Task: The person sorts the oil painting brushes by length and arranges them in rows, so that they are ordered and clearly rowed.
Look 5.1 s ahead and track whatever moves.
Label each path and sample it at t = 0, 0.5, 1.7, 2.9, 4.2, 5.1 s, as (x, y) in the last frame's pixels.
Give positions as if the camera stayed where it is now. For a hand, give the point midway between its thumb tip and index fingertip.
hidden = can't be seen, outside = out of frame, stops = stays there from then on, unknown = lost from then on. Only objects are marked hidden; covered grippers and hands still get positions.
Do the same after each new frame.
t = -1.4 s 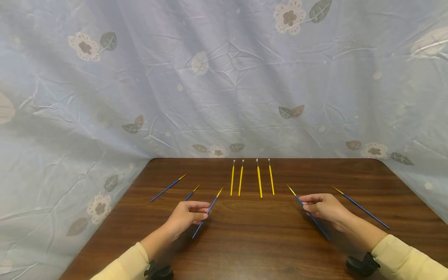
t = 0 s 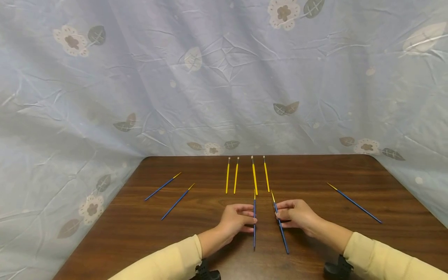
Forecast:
left hand: (255, 213) (257, 215) (258, 217) (259, 220) (227, 206) (187, 188)
right hand: (275, 210) (272, 213) (270, 216) (270, 216) (285, 203) (319, 185)

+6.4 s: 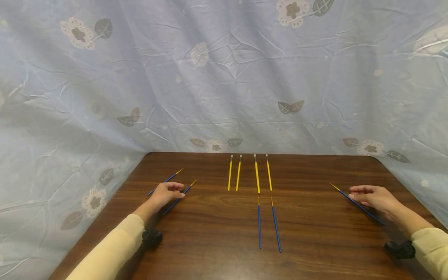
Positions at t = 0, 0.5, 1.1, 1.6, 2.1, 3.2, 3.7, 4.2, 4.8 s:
blue paintbrush with gold tip: (180, 198) (180, 198) (179, 197) (179, 195) (181, 194) (190, 195) (203, 199) (219, 207) (234, 216)
blue paintbrush with gold tip: (356, 203) (356, 203) (357, 204) (357, 203) (357, 202) (346, 199) (330, 203) (319, 208) (306, 218)
left hand: (184, 190) (185, 191) (184, 193) (184, 192) (184, 192) (194, 189) (205, 193) (220, 199) (234, 207)
right hand: (347, 193) (346, 195) (345, 197) (346, 196) (346, 196) (336, 192) (319, 195) (309, 199) (297, 206)

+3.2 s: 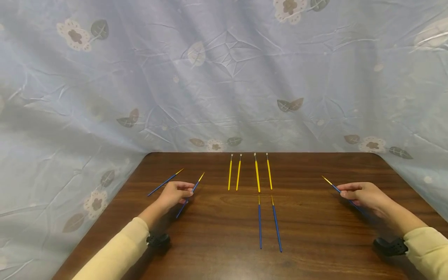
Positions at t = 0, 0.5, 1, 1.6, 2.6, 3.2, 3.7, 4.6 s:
blue paintbrush with gold tip: (190, 195) (202, 200) (218, 207) (233, 216) (238, 221) stops
blue paintbrush with gold tip: (346, 198) (331, 202) (319, 207) (305, 218) (294, 223) (293, 225) stops
left hand: (193, 189) (204, 193) (219, 199) (234, 207) (239, 214) stops
right hand: (336, 191) (319, 193) (309, 198) (297, 205) (288, 212) (287, 214) stops

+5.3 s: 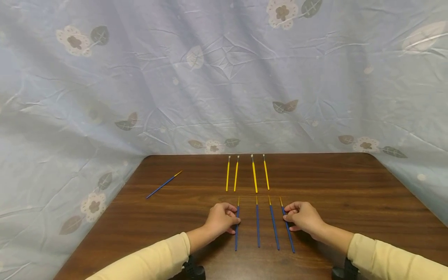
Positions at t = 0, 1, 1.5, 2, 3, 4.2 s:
blue paintbrush with gold tip: (165, 184) (165, 184) (165, 184) (165, 184) (165, 183) (176, 181)
left hand: (238, 216) (189, 181) (168, 173) (167, 178) (168, 180) (177, 178)

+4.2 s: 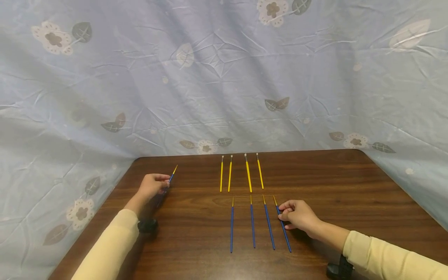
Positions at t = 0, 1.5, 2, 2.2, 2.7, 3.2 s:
blue paintbrush with gold tip: (168, 184) (211, 221) (214, 223) stops
left hand: (169, 180) (214, 211) (215, 214) stops

